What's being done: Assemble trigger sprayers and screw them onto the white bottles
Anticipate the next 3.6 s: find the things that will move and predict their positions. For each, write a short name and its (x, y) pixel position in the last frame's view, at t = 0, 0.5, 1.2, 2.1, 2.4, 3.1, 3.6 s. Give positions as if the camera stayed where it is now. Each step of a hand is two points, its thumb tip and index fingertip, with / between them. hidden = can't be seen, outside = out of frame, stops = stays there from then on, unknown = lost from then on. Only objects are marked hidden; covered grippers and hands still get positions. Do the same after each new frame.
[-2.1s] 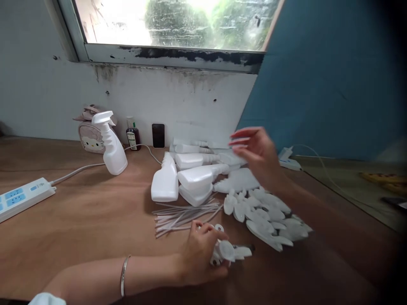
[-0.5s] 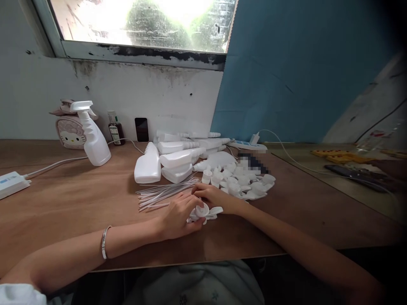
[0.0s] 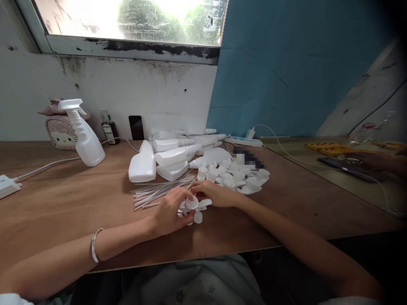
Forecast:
thin plastic dip tube: hidden hidden (180, 181) (201, 142) (194, 143) (191, 145) (185, 146)
left hand: (192, 210)/(193, 203) (194, 214)/(195, 211) (195, 214)/(193, 208) (194, 209)/(189, 199) stops
right hand: (195, 200)/(194, 204) (188, 194)/(182, 194) (196, 174)/(192, 175) (201, 175)/(194, 177) (192, 188)/(192, 185) (190, 190)/(191, 189) (188, 196)/(193, 197)

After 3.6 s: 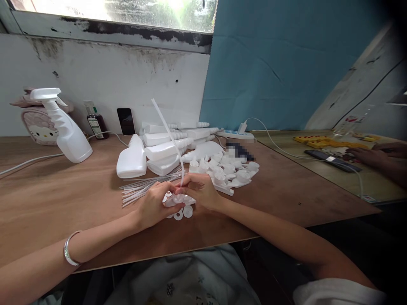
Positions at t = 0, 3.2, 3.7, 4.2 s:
white trigger sprayer head: (178, 199) (225, 133) (224, 133) (208, 143)
thin plastic dip tube: (172, 139) (177, 133) (176, 134) (184, 152)
white plastic bottle: (132, 158) (108, 150) (108, 152) hidden
left hand: (182, 203)/(176, 195) (84, 145)/(89, 145) (84, 145)/(90, 146) unknown
right hand: (176, 191)/(182, 191) (223, 136)/(224, 137) (222, 137)/(223, 138) (207, 146)/(206, 144)

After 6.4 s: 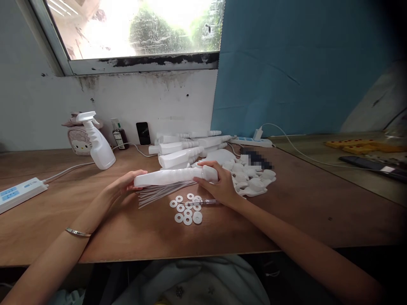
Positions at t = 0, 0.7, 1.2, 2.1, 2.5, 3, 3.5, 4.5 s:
white trigger sprayer head: (209, 174) (215, 167) (209, 178) (203, 183) (211, 173) (208, 179) (211, 172) (212, 175)
white plastic bottle: (165, 177) (166, 164) (163, 170) (158, 170) (160, 168) (160, 171) (160, 169) (156, 169)
left hand: (148, 174)/(149, 174) (137, 163)/(138, 163) (139, 163)/(143, 159) (140, 163)/(144, 157) (139, 166)/(144, 160) (139, 161)/(146, 160) (146, 173)/(147, 162) (133, 161)/(139, 151)
right hand: (195, 177)/(199, 168) (201, 169)/(206, 165) (195, 182)/(197, 172) (194, 186)/(192, 179) (195, 177)/(200, 169) (194, 182)/(197, 176) (198, 172)/(202, 171) (196, 177)/(199, 168)

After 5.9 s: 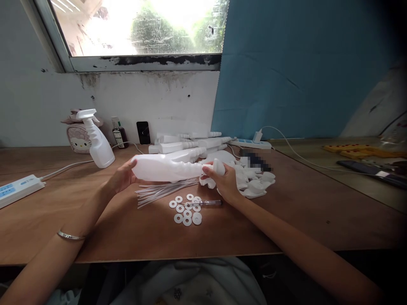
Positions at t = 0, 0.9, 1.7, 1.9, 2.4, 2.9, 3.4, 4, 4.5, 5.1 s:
white trigger sprayer head: (217, 168) (215, 167) (204, 201) (203, 204) (183, 245) (164, 245) (154, 188) (103, 122) (111, 117) (104, 115)
white plastic bottle: (163, 169) (164, 167) (155, 179) (151, 176) (140, 218) (117, 227) (124, 197) (115, 168) (120, 152) (115, 149)
left hand: (139, 161)/(147, 160) (151, 175)/(143, 160) (168, 196)/(190, 177) (170, 195)/(183, 188) (143, 238)/(158, 242) (113, 238)/(142, 233) (163, 195)/(172, 173) (114, 126)/(114, 129) (127, 154)/(111, 149) (120, 163)/(113, 162)
right hand: (202, 167)/(204, 167) (203, 168)/(203, 167) (191, 198)/(187, 193) (195, 198)/(187, 197) (180, 245)/(171, 245) (166, 260)/(157, 255) (155, 196)/(141, 201) (187, 183)/(181, 182) (186, 195)/(181, 195) (183, 207)/(179, 200)

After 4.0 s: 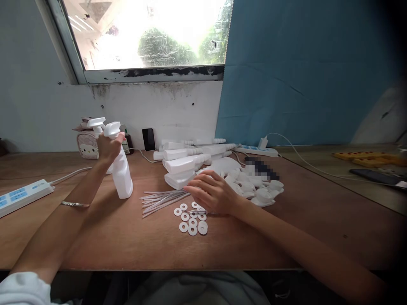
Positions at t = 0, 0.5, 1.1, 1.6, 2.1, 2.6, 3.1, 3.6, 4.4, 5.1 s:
white trigger sprayer head: (113, 130) (120, 125) (113, 123) stops
white plastic bottle: (121, 174) (127, 158) (122, 155) stops
white trigger sprayer head: hidden (210, 181) (210, 181) (210, 181) (209, 182) (199, 183) (196, 194) (201, 189) (195, 202) (191, 207)
white ring washer: hidden hidden hidden hidden hidden hidden (186, 205) (183, 189) (189, 197) (189, 201)
left hand: (123, 134)/(122, 137) (133, 160)/(118, 155) (126, 169)/(120, 167) (169, 201)/(172, 200) (197, 223)/(200, 220) (195, 223)/(196, 206) (188, 216)/(186, 217) (185, 190)/(183, 198) (193, 201)/(187, 201) (192, 208)/(187, 210)
right hand: (193, 191)/(187, 190) (192, 203)/(186, 203) (188, 215)/(184, 208) (192, 216)/(187, 211) (210, 187)/(209, 184) (206, 186)/(205, 187) (194, 194)/(197, 191) (197, 191)/(201, 185) (186, 206)/(191, 204) (189, 212)/(193, 210)

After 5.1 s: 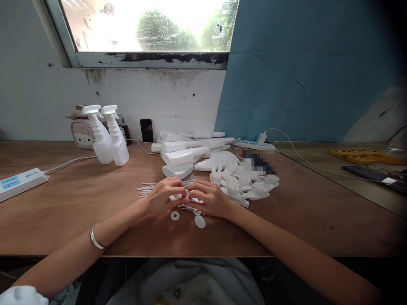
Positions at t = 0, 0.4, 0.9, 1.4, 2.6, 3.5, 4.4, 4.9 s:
thin plastic dip tube: hidden hidden hidden hidden hidden (176, 183) (169, 172) (158, 153)
left hand: (189, 199)/(184, 201) (186, 196)/(184, 201) (188, 200)/(185, 196) (189, 198)/(188, 198) (188, 201)/(185, 200) (174, 183)/(173, 185) (170, 173)/(167, 174) (163, 158)/(158, 158)

